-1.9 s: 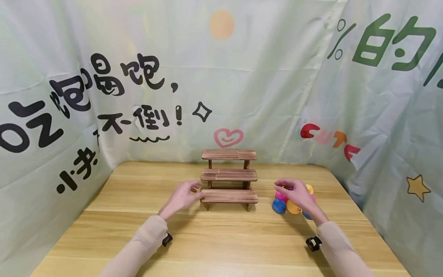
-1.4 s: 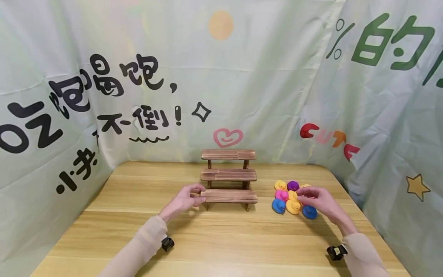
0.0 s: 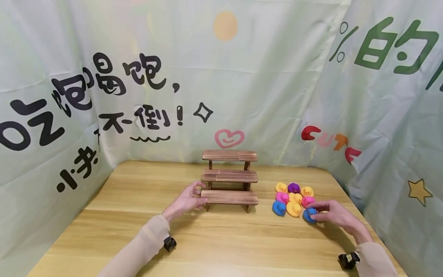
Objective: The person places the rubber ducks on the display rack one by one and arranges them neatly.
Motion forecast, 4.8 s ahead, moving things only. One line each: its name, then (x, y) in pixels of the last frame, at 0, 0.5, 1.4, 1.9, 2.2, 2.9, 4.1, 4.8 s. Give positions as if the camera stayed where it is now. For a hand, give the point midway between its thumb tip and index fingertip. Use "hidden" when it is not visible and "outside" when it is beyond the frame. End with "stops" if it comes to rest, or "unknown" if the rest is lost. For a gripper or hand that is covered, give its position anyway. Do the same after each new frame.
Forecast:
blue rubber duck: (310, 215) (307, 212) (289, 199) (276, 191) (271, 188) (259, 179) (241, 169) (234, 164)
right hand: (313, 213) (311, 208) (294, 195) (278, 188) (273, 186) (263, 177) (245, 165) (237, 161)

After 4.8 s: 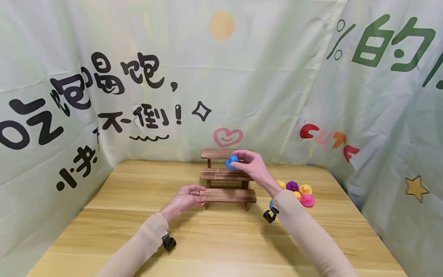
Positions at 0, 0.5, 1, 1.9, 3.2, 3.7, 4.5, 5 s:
blue rubber duck: (232, 162) (223, 157) (219, 152) (214, 151) stops
right hand: (235, 159) (225, 155) (221, 149) (217, 148) (218, 147) (227, 148) (241, 156) (254, 163)

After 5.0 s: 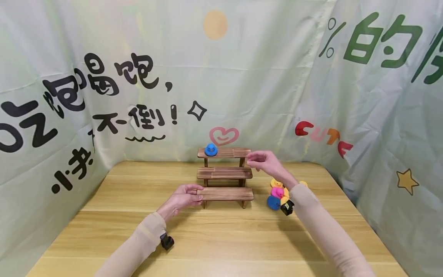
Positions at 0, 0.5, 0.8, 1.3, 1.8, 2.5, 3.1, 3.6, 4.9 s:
yellow rubber duck: (285, 202) (285, 202) (285, 202) (285, 202) (285, 202) (288, 206) (289, 208) (288, 205) (274, 191)
right hand: (250, 161) (262, 168) (269, 171) (280, 177) (289, 194) (292, 205) (292, 209) (291, 203) (275, 187)

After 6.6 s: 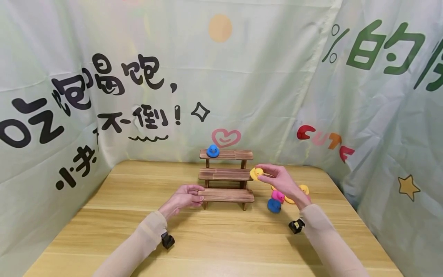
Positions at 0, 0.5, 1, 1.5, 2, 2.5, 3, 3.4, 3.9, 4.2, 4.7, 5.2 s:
yellow rubber duck: (257, 174) (251, 171) (245, 166) (239, 162) (233, 157) (231, 153) (228, 151) stops
right hand: (260, 172) (255, 169) (250, 164) (243, 159) (237, 155) (234, 150) (231, 148) (230, 148) (230, 149) (229, 149) (230, 148) (235, 148)

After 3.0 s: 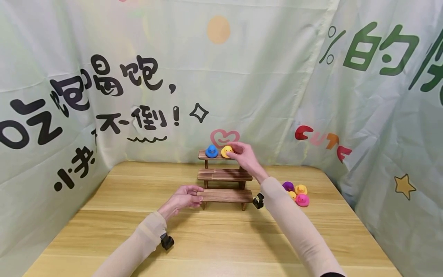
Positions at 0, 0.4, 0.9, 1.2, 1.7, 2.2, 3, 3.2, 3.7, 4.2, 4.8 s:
right hand: (230, 149) (228, 149) (228, 149) (228, 149) (228, 148) (234, 148) (251, 155) (255, 158) (261, 170) (269, 184) (277, 199)

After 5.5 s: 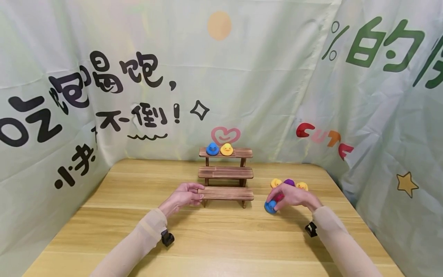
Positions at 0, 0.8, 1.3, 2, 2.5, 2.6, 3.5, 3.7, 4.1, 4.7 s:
blue rubber duck: (271, 206) (269, 199) (265, 189) (262, 177) (259, 171) (259, 170) (253, 162) (252, 158) (246, 153) (241, 150)
right hand: (275, 207) (271, 198) (267, 187) (264, 177) (263, 170) (262, 170) (258, 159) (256, 157) (251, 150) (244, 147)

